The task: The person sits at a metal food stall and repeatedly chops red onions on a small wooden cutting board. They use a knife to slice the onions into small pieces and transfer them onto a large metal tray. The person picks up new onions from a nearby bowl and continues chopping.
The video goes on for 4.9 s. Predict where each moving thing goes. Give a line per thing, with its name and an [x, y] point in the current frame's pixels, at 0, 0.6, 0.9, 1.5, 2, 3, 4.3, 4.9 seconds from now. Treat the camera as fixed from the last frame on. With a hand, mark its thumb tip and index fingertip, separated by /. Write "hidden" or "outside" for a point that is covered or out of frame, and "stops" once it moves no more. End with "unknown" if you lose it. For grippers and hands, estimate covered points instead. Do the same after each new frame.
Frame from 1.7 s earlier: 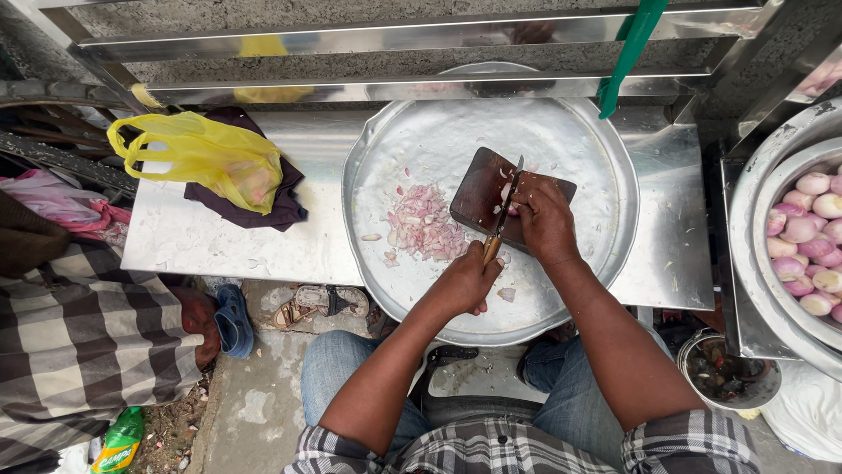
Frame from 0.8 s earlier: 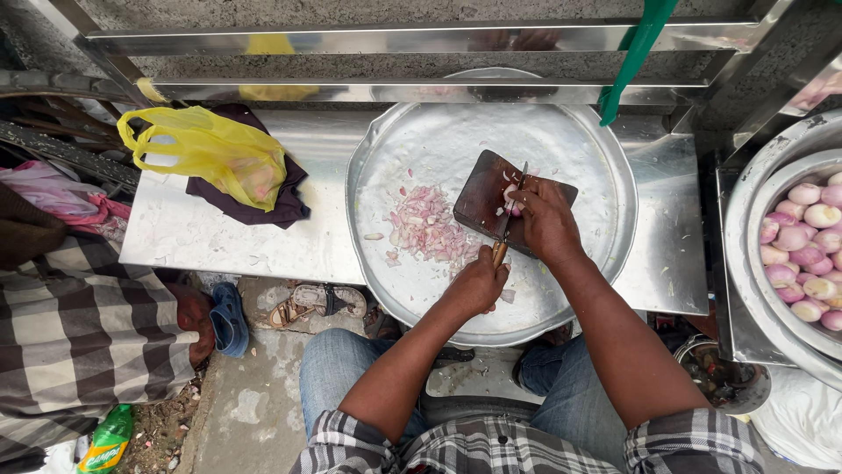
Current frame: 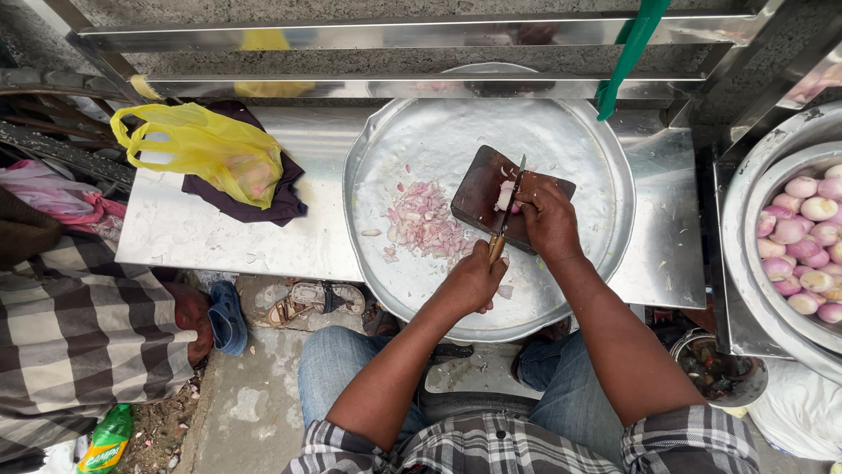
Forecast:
wooden-handled knife: [505, 220] [507, 217] [476, 214] [471, 234] [497, 223] [497, 218] [496, 213] [498, 220]
left hand: [505, 260]/[489, 264] [508, 261]/[491, 262] [481, 260]/[467, 260] [473, 278]/[460, 280] [495, 263]/[482, 264] [498, 255]/[485, 257] [501, 251]/[488, 247] [491, 263]/[478, 263]
right hand: [521, 205]/[520, 199] [522, 206]/[519, 200] [513, 210]/[518, 173] [514, 222]/[497, 196] [512, 223]/[510, 187] [514, 220]/[514, 185] [509, 212]/[503, 198] [512, 211]/[509, 200]

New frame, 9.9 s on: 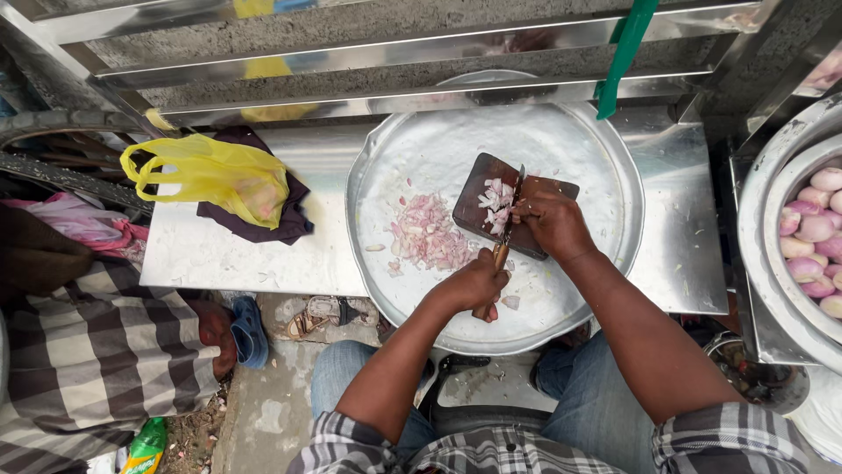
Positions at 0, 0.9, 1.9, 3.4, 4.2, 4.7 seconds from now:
wooden-handled knife: [507, 229] [499, 217] [501, 220] [464, 259] [463, 271] [476, 258]
peeled red onion: [507, 208] [499, 202] [488, 196] [446, 226] stops
peeled red onion: hidden hidden hidden hidden outside [739, 208]
left hand: [503, 268]/[488, 265] [495, 259]/[479, 255] [503, 261]/[487, 262] [467, 299]/[447, 301] [468, 316]/[451, 315] [478, 307]/[464, 304]
right hand: [522, 209]/[515, 202] [530, 205]/[510, 200] [533, 192]/[530, 184] outside outside [738, 219]/[734, 187]

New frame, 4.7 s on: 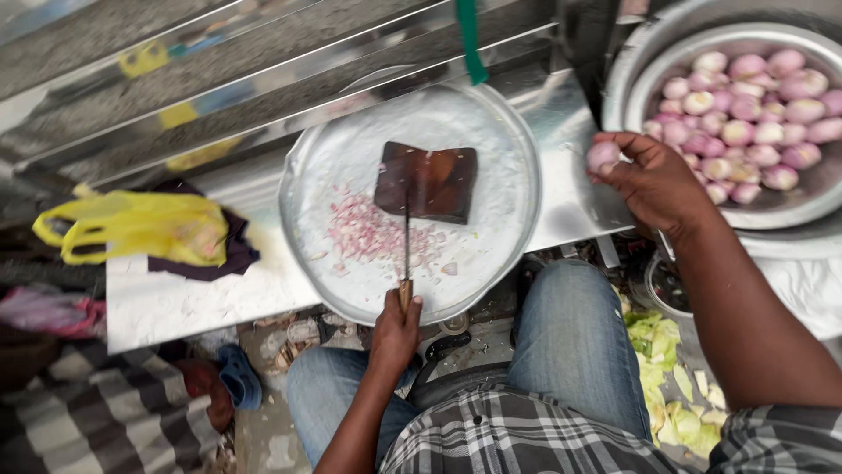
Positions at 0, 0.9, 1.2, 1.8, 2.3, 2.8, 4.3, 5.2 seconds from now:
wooden-handled knife: [407, 257] [411, 223] [415, 221] [414, 217] [417, 211] [417, 214] [425, 212] [429, 216]
peeled red onion: [603, 157] [430, 191] [432, 187] [433, 191] [431, 192] [427, 193] [435, 194] [436, 195]
left hand: [417, 301]/[407, 302] [420, 254]/[412, 260] [424, 251]/[414, 256] [424, 246]/[418, 254] [427, 240]/[420, 250] [426, 242]/[418, 252] [435, 249]/[425, 254] [438, 254]/[428, 255]
right hand: [603, 166]/[596, 141] [433, 198]/[433, 173] [434, 194]/[434, 169] [437, 210]/[429, 181] [433, 200]/[433, 186] [431, 192]/[429, 181] [438, 193]/[432, 186] [439, 196]/[434, 189]

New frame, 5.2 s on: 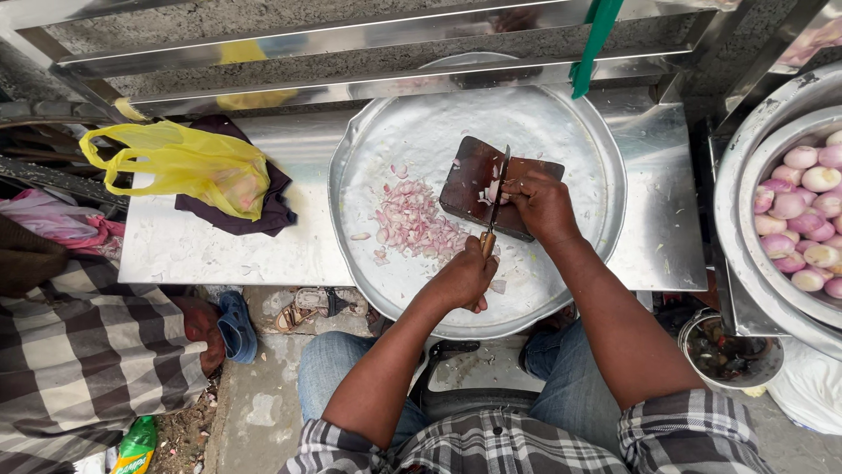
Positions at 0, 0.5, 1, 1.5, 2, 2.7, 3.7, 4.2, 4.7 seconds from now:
wooden-handled knife: [493, 216] [483, 208] [477, 215] [486, 209] [488, 199] [490, 213] [491, 215] [493, 207] [490, 205]
left hand: [496, 259]/[481, 256] [490, 254]/[473, 257] [485, 255]/[472, 254] [491, 246]/[478, 247] [491, 241]/[476, 240] [486, 255]/[472, 253] [493, 264]/[480, 261] [492, 257]/[479, 252] [493, 252]/[480, 250]

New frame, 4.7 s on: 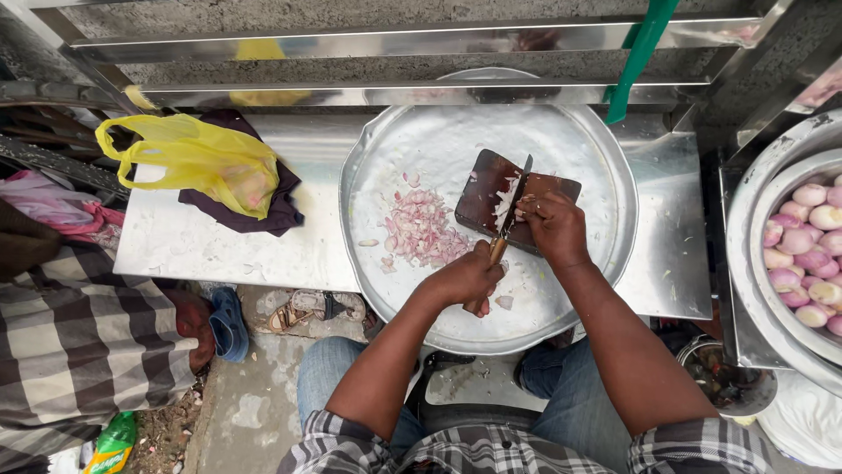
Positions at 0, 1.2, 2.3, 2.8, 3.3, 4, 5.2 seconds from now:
peeled red onion: [518, 207] [515, 211] [514, 209] [510, 206] [508, 201] [501, 210] [493, 205]
right hand: [526, 213]/[520, 203] [526, 217]/[520, 206] [529, 220]/[523, 213] [530, 219]/[522, 213] [530, 215]/[523, 208] [531, 215]/[524, 204] [541, 209]/[536, 193]

